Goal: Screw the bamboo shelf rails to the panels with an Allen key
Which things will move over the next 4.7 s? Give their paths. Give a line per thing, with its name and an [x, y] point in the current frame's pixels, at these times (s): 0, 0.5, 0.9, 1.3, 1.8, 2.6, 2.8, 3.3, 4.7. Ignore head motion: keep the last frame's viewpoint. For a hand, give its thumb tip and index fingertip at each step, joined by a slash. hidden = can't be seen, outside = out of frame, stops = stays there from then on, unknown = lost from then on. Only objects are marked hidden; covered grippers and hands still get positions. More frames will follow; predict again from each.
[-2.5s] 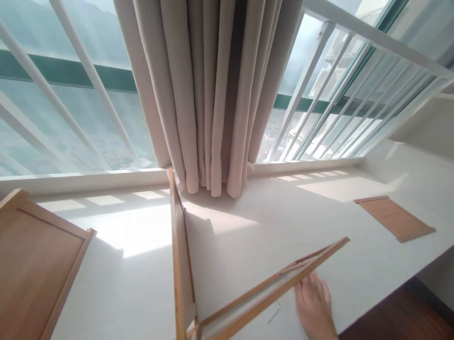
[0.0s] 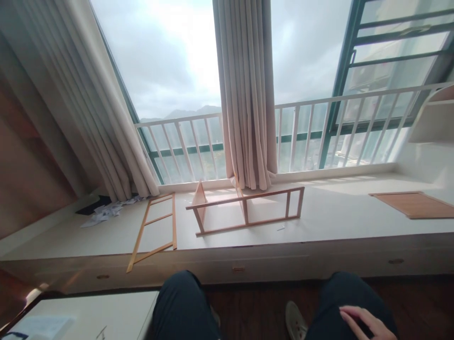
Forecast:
small silver Allen key: [281, 229] [281, 229] [281, 229] [281, 229] [282, 229] [264, 220] [259, 216] [247, 203] [244, 200]

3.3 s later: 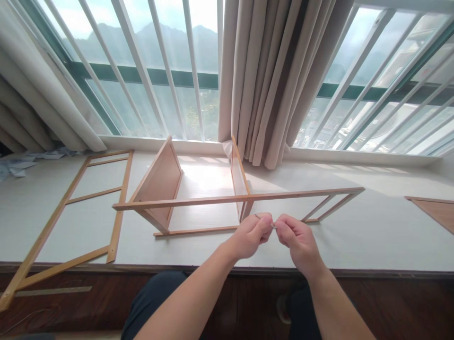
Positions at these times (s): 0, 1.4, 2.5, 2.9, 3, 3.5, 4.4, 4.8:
small silver Allen key: [258, 217] [255, 208] [255, 207] [255, 207] [255, 207] [255, 207] [256, 213] [256, 211]
left hand: [272, 214]/[261, 231] [252, 205]/[254, 223] stops
right hand: [278, 220]/[282, 236] [252, 221]/[260, 229] [254, 218]/[257, 229] [254, 217]/[261, 231] [255, 216]/[260, 230] [252, 218]/[262, 230] [255, 218]/[265, 232] [252, 217]/[259, 232]

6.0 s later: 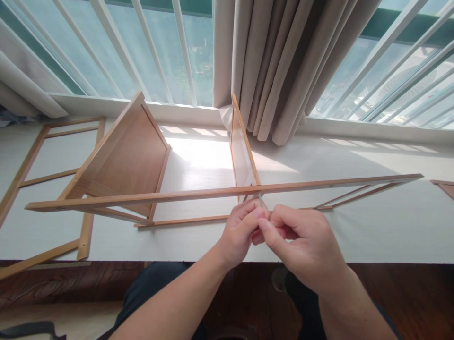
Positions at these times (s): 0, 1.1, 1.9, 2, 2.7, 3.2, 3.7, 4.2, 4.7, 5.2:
small silver Allen key: [262, 203] [263, 205] [264, 205] [264, 204] [264, 204] [264, 205] [275, 220] [266, 216] [273, 224] [275, 201]
left hand: [265, 209]/[260, 228] [264, 209]/[262, 228] [265, 209]/[261, 228] [264, 209]/[260, 229] [267, 212]/[263, 228] [261, 208]/[261, 228] [262, 210]/[269, 232] [257, 199]/[269, 224] [269, 212]/[286, 230] [251, 232]/[240, 239]
right hand: [264, 222]/[284, 244] [265, 222]/[283, 247] [264, 222]/[268, 246] [265, 221]/[268, 248] [262, 222]/[272, 246] [262, 222]/[272, 243] [269, 229]/[288, 244] [265, 222]/[280, 229] [272, 214]/[274, 221] [276, 192]/[278, 197]

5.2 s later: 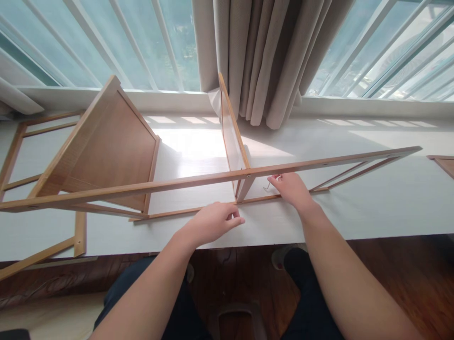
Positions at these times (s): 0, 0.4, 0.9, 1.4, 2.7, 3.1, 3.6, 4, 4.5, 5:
small metal screw: hidden hidden hidden hidden [243, 220] [246, 213] [243, 209] [240, 208] [240, 211] [240, 213]
left hand: [245, 218]/[235, 226] [227, 206]/[227, 195] [230, 206]/[235, 194] [231, 206]/[235, 196] [248, 220]/[245, 232] [250, 213]/[247, 217] [247, 212]/[244, 216] [242, 211]/[240, 217] stops
right hand: [270, 177]/[272, 182] [265, 182]/[264, 181] [252, 202]/[246, 206] [251, 202]/[244, 205] [255, 220]/[256, 223] [251, 222]/[248, 214] [246, 219]/[248, 209] [242, 220]/[248, 209] [246, 221]/[248, 221] [247, 221]/[247, 223]

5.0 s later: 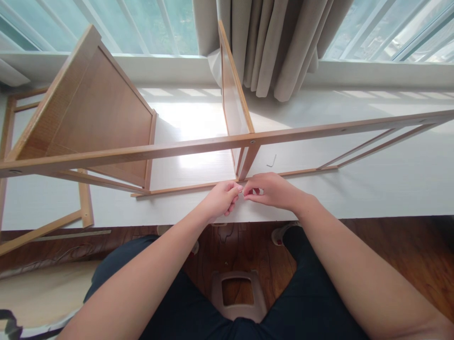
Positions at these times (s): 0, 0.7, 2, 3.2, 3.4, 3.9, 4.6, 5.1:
partly assembled bamboo shelf: [238, 142] [239, 140] [247, 138] stops
left hand: [242, 189]/[239, 196] [229, 175]/[230, 186] [229, 180]/[237, 175] [230, 180]/[236, 176] [229, 180]/[235, 177] [229, 180]/[235, 177] [230, 181]/[235, 178] [236, 194]/[238, 191]
right hand: [247, 197]/[247, 199] [245, 191]/[247, 192] [242, 185]/[245, 176] [239, 186]/[243, 181] [239, 186]/[243, 182] [240, 183]/[244, 183] [240, 183]/[244, 182] [245, 189]/[242, 190]

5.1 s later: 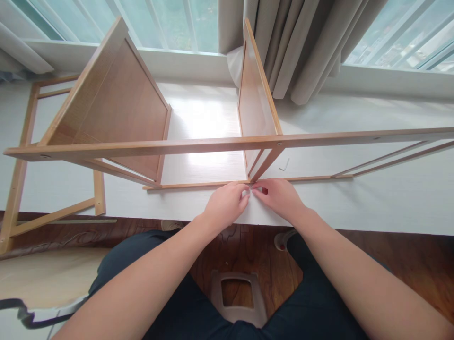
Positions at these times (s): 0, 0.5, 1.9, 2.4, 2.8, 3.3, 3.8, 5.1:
partly assembled bamboo shelf: [262, 143] [262, 143] [262, 143] [262, 143] [262, 143] [262, 143] [264, 140] [254, 174]
left hand: [247, 194]/[249, 192] [247, 196]/[250, 193] [248, 196]/[249, 197] [249, 197]/[249, 201] [249, 198]/[248, 199] [249, 198]/[250, 197] [242, 185]/[244, 175] [245, 199]/[243, 200]
right hand: [256, 190]/[253, 191] [256, 190]/[252, 190] [256, 190]/[251, 193] [255, 191]/[251, 193] [255, 189]/[252, 190] [254, 187]/[254, 189] [253, 186]/[255, 174] [249, 203]/[249, 202]

